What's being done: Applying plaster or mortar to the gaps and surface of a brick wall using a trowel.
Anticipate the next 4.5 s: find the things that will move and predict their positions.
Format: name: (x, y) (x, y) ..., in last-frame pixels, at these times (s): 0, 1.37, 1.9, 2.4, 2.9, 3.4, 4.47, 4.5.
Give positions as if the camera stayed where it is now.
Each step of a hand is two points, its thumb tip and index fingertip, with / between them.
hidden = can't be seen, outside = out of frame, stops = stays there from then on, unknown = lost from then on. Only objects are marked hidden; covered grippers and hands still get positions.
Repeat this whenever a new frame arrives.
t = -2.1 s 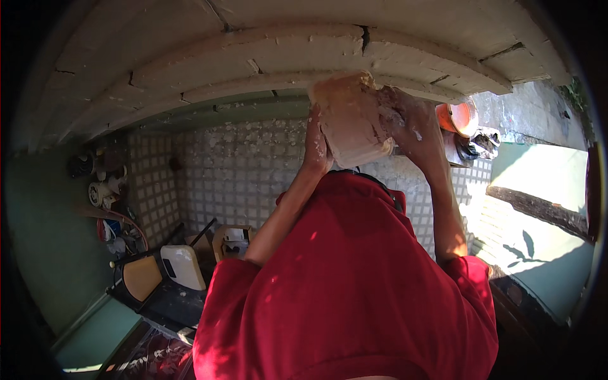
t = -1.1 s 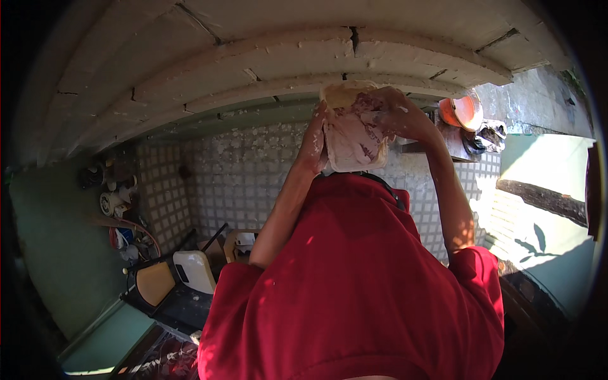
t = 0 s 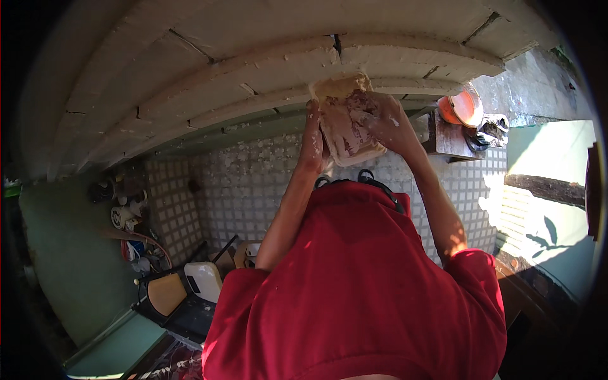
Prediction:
rectangular plastic plaster tub: (347, 119) (347, 118) (304, 124) (258, 164) (247, 178) (264, 171) (279, 156) (281, 155)
plaster-covered wide scraper trowel: (351, 123) (365, 113) (352, 7) (276, 11) (206, 40) (284, 17) (327, 17) (334, 16)
left hand: (311, 102)/(331, 97) (312, 99)/(327, 94) (267, 121)/(280, 110) (226, 170)/(236, 156) (216, 187)/(223, 171) (233, 176)/(241, 161) (244, 161)/(254, 148) (245, 160)/(255, 147)
right hand: (368, 123)/(360, 94) (379, 111)/(370, 97) (354, 26)/(359, 13) (248, 29)/(265, 16) (214, 69)/(206, 49) (301, 41)/(293, 19) (333, 26)/(332, 21) (336, 24)/(337, 18)

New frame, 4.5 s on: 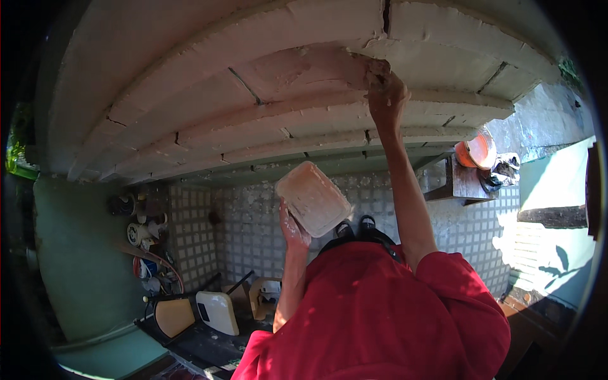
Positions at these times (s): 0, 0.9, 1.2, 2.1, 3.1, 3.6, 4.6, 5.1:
rectangular plastic plaster tub: (314, 199) (359, 135) (359, 149) (305, 182) (270, 201) (264, 205) stops
plaster-covered wide scraper trowel: (371, 73) (378, 101) (397, 125) (401, 70) (310, 66) (324, 64) (378, 69) (383, 82)
left hand: (281, 200)/(290, 189) (322, 122)/(333, 113) (324, 139)/(334, 130) (274, 179)/(285, 167) (241, 200)/(252, 187) (236, 201)/(247, 188) stops
right hand: (373, 80)/(373, 75) (400, 97)/(387, 89) (405, 117)/(395, 104) (402, 89)/(406, 73) (301, 89)/(305, 62) (320, 88)/(317, 58) (371, 89)/(371, 67) (377, 101)/(381, 77)

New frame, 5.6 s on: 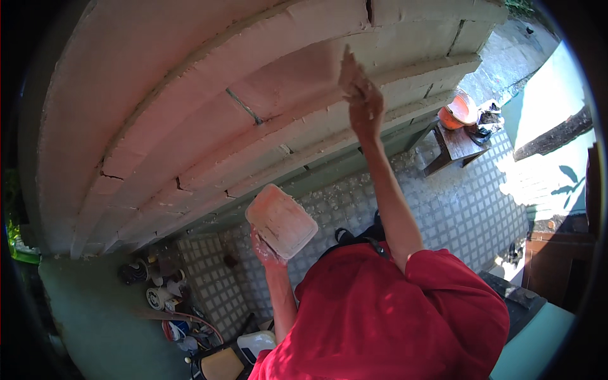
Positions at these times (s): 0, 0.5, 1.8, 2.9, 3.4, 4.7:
rectangular plastic plaster tub: (282, 221) (283, 214) (281, 211) (283, 209) (282, 210) (269, 229)
plaster-covered wide scraper trowel: (351, 73) (302, 85) (400, 51) (344, 67) (345, 60) (275, 106)
left hand: (253, 226)/(261, 211) (253, 218)/(260, 204) (252, 213)/(259, 198) (253, 213)/(260, 199) (253, 213)/(260, 198) (242, 235)/(249, 220)
right hand: (351, 90)/(349, 71) (322, 106)/(310, 79) (395, 68)/(399, 39) (364, 86)/(356, 62) (359, 76)/(348, 50) (292, 125)/(277, 99)

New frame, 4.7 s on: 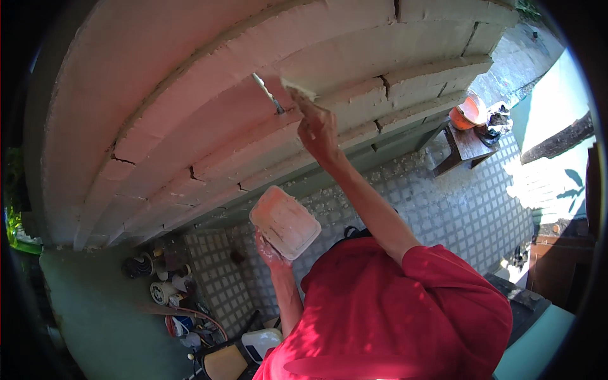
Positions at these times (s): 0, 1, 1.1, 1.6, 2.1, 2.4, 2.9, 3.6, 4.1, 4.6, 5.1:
rectangular plastic plaster tub: (285, 222) (287, 214) (286, 215) (283, 219) (286, 222) (280, 232) (276, 233) (275, 233) (271, 237) (273, 238) (278, 243)
plaster-covered wide scraper trowel: (298, 95) (323, 90) (364, 70) (274, 94) (281, 81) (315, 71) (280, 93) (319, 67) (333, 74) (339, 64) (344, 66)
left hand: (257, 228)/(264, 212) (258, 214)/(266, 199) unknown
right hand: (315, 116)/(301, 88) (338, 108)/(327, 83) (368, 92)/(364, 65) (289, 114)/(278, 82) (290, 105)/(280, 72) (315, 104)/(309, 67) (297, 110)/(284, 77) (317, 98)/(311, 64) (328, 108)/(323, 72) (331, 97)/(328, 60) (343, 100)/(335, 64)

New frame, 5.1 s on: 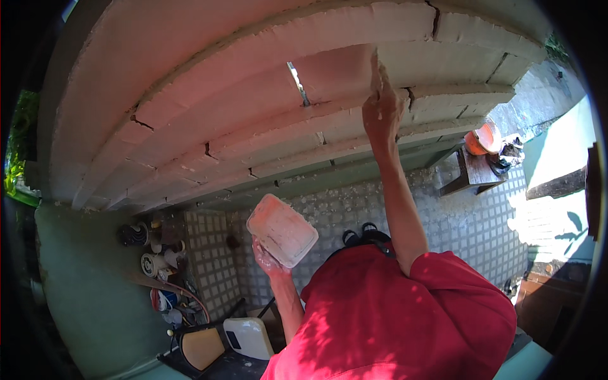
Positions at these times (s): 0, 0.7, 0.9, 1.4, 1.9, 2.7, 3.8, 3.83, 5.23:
rectangular plastic plaster tub: (282, 231) (304, 225) (301, 218) (275, 195) (239, 198) (242, 190) (222, 212) (223, 212) (215, 219)
plaster-covered wide scraper trowel: (378, 71) (339, 82) (305, 108) (313, 126) (275, 169) (268, 145) (240, 101) (234, 107) (227, 120)
left hand: (253, 238)/(260, 222) (272, 236)/(274, 219) (271, 230)/(275, 212) (243, 197)/(255, 184) (213, 190)/(236, 184) (215, 183)/(235, 176) (201, 209)/(214, 199) (202, 208)/(215, 198) (192, 219)/(204, 208)
right hand: (371, 103)/(370, 68) (344, 108)/(337, 81) (313, 125)/(302, 108) (322, 144)/(317, 122) (281, 184)/(286, 159) (272, 160)/(275, 139) (238, 122)/(241, 102) (237, 126)/(239, 106) (230, 139)/(226, 121)

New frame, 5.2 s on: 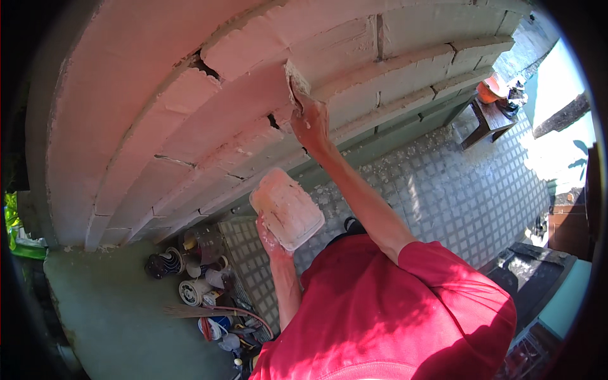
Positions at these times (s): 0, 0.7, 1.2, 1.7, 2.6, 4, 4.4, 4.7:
rectangular plastic plaster tub: (287, 209) (281, 217) (282, 214) (278, 218) (286, 207) (299, 184) (302, 179) (304, 179)
plaster-covered wide scraper trowel: (296, 84) (369, 58) (358, 62) (373, 52) (358, 41) (320, 167) (308, 164) (306, 159)
left hand: (258, 217)/(269, 201) (254, 222)/(265, 207) (255, 218)/(266, 202) (250, 222)/(262, 207) (258, 210)/(271, 196) (273, 191)/(282, 179) (283, 185)/(275, 171) (287, 184)/(278, 171)
right hand: (302, 104)/(296, 84) (366, 75)/(360, 54) (361, 79)/(356, 52) (367, 77)/(359, 49) (347, 69)/(346, 40) (329, 163)/(326, 151) (310, 166)/(311, 155) (314, 156)/(309, 144)

